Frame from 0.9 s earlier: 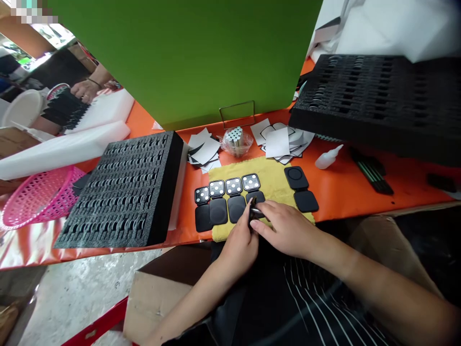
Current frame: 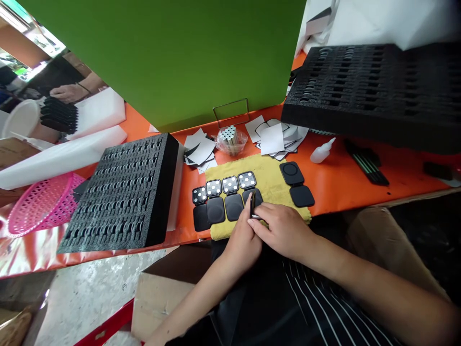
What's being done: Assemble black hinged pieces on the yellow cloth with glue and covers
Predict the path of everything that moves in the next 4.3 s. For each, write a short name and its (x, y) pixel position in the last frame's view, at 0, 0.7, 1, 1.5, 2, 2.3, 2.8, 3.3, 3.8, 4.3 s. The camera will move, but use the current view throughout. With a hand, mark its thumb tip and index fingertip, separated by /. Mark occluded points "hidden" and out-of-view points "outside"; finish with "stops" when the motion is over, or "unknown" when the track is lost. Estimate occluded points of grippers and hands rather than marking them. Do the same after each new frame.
black hinged piece: (252, 207) (258, 213) (264, 216) (261, 215) (261, 211) (263, 206) (260, 212) (260, 206) (284, 217) (272, 184)
silver magnet stick: (256, 217) (265, 199) (271, 198) (281, 196) (265, 204) (269, 205) (271, 202) hidden hidden hidden
left hand: (263, 223)/(254, 196) (261, 224)/(261, 199) (259, 230)/(267, 204) (271, 227)/(267, 208) (267, 224)/(261, 196) (264, 226)/(262, 198) (269, 221)/(266, 204) (263, 213)/(268, 208) (281, 227)/(293, 213) (268, 179)/(256, 161)
right hand: (254, 221)/(257, 223) (268, 198)/(267, 212) (272, 200)/(276, 214) (282, 188)/(276, 201) (268, 205)/(266, 210) (265, 209)/(267, 212) (274, 201)/(265, 206) (272, 207)/(277, 224) (291, 203)/(296, 215) (298, 209)/(304, 184)

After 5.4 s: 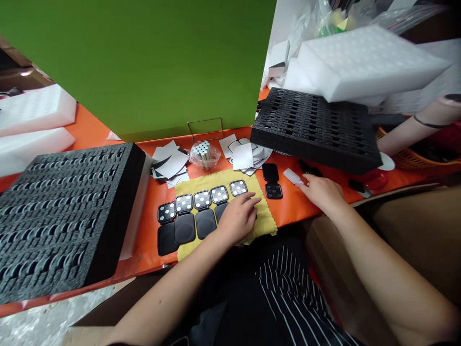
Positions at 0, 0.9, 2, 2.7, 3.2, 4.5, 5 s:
black hinged piece: (272, 183) (269, 186) (267, 191) (277, 222) (235, 228) (231, 221) (228, 222)
silver magnet stick: hidden (307, 168) (276, 208) (293, 216) (253, 218) (233, 228) (235, 226)
left hand: (256, 210)/(263, 200) (269, 190)/(279, 185) (266, 205)/(263, 200) (277, 228)/(283, 202) (242, 240)/(243, 226) (241, 233)/(231, 208) (240, 239)/(236, 215)
right hand: (297, 186)/(301, 180) (298, 167)/(298, 167) (270, 210)/(272, 201) (284, 217)/(283, 218) (252, 223)/(246, 217) (235, 230)/(238, 236) (229, 231)/(233, 240)

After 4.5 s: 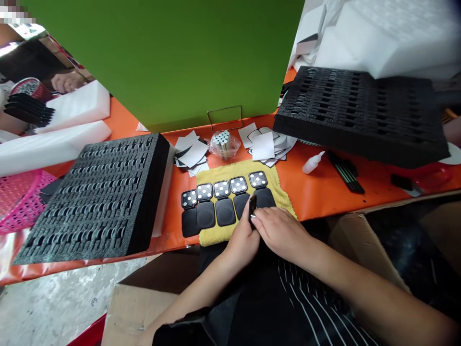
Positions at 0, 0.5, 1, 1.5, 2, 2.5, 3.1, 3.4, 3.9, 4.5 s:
black hinged piece: (252, 210) (249, 211) (251, 214) (254, 215) (253, 213) (253, 214) (255, 215) (255, 214) (247, 215) (262, 226)
left hand: (261, 223)/(252, 198) (261, 228)/(256, 204) (259, 227)/(249, 199) (263, 229)/(262, 209) (260, 226)/(255, 202) (263, 227)/(263, 214) (255, 227)/(255, 205) (255, 226)/(259, 207) (249, 216)/(253, 207) (261, 235)/(268, 214)
right hand: (257, 219)/(259, 226) (250, 219)/(253, 229) (257, 212)/(255, 217) (262, 215)/(261, 221) (256, 222)/(259, 228) (253, 221)/(257, 230) (257, 217)/(260, 225) (252, 218)/(261, 230) (261, 210)/(260, 225) (269, 211)/(273, 224)

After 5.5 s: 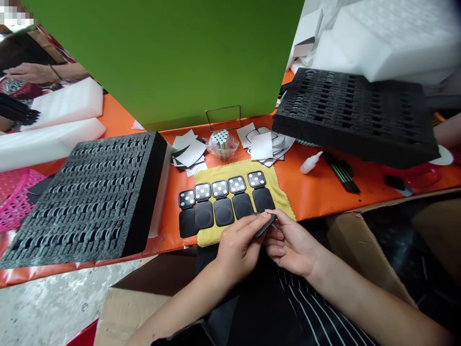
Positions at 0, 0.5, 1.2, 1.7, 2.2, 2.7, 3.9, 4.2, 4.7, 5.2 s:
black hinged piece: (265, 227) (252, 208) (267, 209) (280, 221) (257, 207) (260, 215) (279, 185) stops
silver magnet stick: hidden (280, 183) hidden hidden (287, 179) (284, 181) (293, 221) (295, 233) (306, 224) (306, 227)
left hand: (261, 234)/(273, 217) (246, 197)/(244, 191) (269, 218)/(275, 202) (277, 239)/(295, 221) (250, 194)/(247, 189) (255, 199)/(253, 197) (293, 213)/(283, 190) (290, 214)/(283, 190) (284, 218)/(285, 202) (298, 228)/(298, 205)
right hand: (267, 210)/(273, 223) (282, 181)/(279, 186) (276, 200)/(276, 214) (284, 206)/(283, 217) (293, 175)/(288, 182) (285, 180)/(286, 184) (316, 182)/(307, 188) (297, 230)/(293, 234) (309, 224)/(306, 231) (327, 157)/(306, 159)

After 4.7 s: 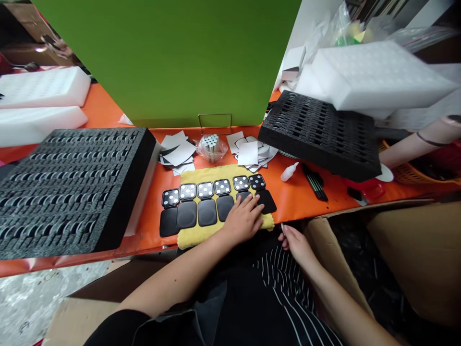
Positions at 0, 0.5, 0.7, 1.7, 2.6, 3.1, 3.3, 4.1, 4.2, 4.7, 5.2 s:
small white glue bottle: (289, 172) (288, 173) (276, 176) (278, 176) (272, 172) (272, 172) (272, 172) (275, 175) (274, 175) (273, 175) (266, 173)
left hand: (263, 221)/(265, 206) (274, 231)/(276, 209) (274, 229)/(274, 209) (257, 203)/(258, 200) (265, 217)/(267, 204) (265, 217)/(267, 205) unknown
right hand: (285, 227)/(282, 234) (302, 168)/(285, 168) (280, 169)/(281, 168) (274, 171)/(274, 174) (271, 165)/(267, 170) (270, 166)/(267, 170) (270, 166)/(268, 170) (273, 169)/(271, 173) (271, 169)/(270, 173) (270, 169)/(269, 173) (264, 168)/(263, 170)

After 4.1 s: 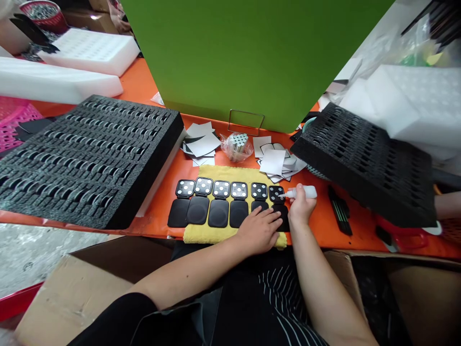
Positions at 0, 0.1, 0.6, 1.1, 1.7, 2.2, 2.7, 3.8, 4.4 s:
small white glue bottle: (301, 192) (300, 192) (300, 192) (293, 189) (278, 185) (276, 180) (278, 180) (255, 176) (234, 179)
right hand: (301, 185)/(296, 189) (299, 185)/(295, 189) (298, 185)/(294, 188) (292, 183)/(289, 184) (274, 182)/(272, 183) (273, 175)/(273, 177) (275, 174)/(272, 176) (247, 173)/(249, 175) (227, 177)/(229, 179)

